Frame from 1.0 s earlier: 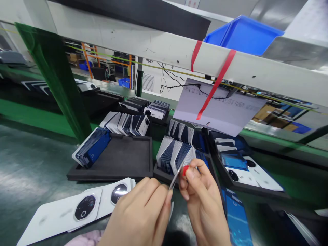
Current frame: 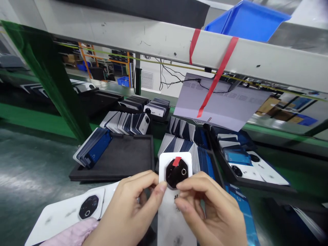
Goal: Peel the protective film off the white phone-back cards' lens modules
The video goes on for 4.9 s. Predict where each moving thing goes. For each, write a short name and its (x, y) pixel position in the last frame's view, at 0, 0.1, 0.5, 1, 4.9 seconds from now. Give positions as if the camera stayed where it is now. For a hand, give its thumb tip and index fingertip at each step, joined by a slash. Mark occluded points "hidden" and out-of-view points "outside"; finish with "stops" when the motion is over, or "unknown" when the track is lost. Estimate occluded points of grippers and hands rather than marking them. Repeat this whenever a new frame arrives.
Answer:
left hand: (162, 180)/(158, 201) (162, 181)/(158, 202) (161, 183)/(156, 203) (164, 179)/(157, 205) (2, 148)/(35, 155)
right hand: (172, 196)/(176, 195) (169, 201)/(169, 193) (160, 205)/(160, 199) (188, 172)/(188, 177) unknown

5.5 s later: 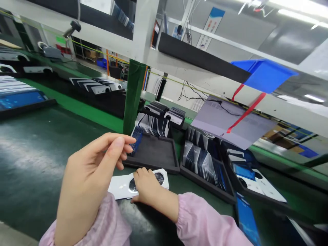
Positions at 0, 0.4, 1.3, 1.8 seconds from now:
white phone-back card: (122, 187) (151, 187) (229, 217) (221, 216)
clear protective film: hidden hidden (216, 202) (208, 203)
left hand: (123, 141)/(132, 143) (162, 157)/(160, 152) (225, 207)/(209, 211) (211, 207)/(205, 211)
right hand: (130, 191)/(134, 179) (160, 188)/(155, 172) (216, 216)/(214, 221) (216, 218)/(208, 208)

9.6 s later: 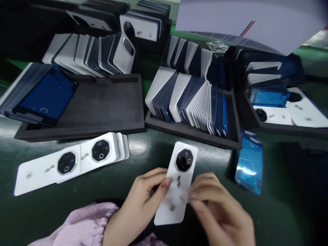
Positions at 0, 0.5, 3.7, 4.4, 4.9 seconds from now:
white phone-back card: (177, 184) (187, 195) (178, 148) stops
white phone-back card: (48, 169) (48, 169) (174, 201) (167, 202) (175, 200)
clear protective film: (178, 199) (197, 172) hidden hidden hidden
clear protective film: (67, 163) (67, 163) (183, 167) (174, 170) (181, 172)
left hand: (171, 177)/(172, 197) (177, 185)/(177, 209) (174, 178)/(164, 189) (167, 176)/(161, 196) (175, 183)/(169, 203)
right hand: (193, 192)/(192, 200) (208, 175)/(209, 181) unknown

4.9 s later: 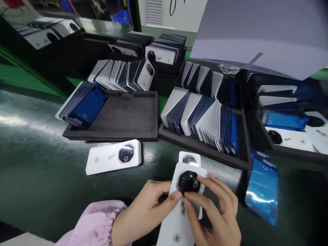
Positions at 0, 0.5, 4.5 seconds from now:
white phone-back card: (182, 207) (182, 208) (193, 218)
clear protective film: (188, 182) (188, 182) (152, 202)
left hand: (182, 193)/(175, 211) (182, 193)/(177, 211) (184, 195)/(193, 215)

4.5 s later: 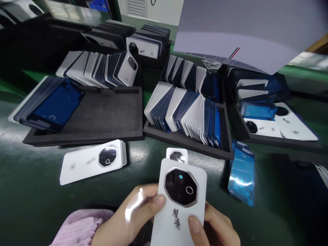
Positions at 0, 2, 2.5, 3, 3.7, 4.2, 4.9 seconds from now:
white phone-back card: (177, 215) (181, 216) (176, 206) (172, 189) (177, 206) stops
clear protective film: (134, 206) (137, 218) (136, 213) (160, 196) (186, 179) stops
left hand: (168, 193)/(178, 212) (177, 218)/outside (170, 198)/(167, 225) (166, 193)/(166, 211) (172, 195)/(163, 220) (172, 199)/(166, 224) (172, 198)/(167, 223)

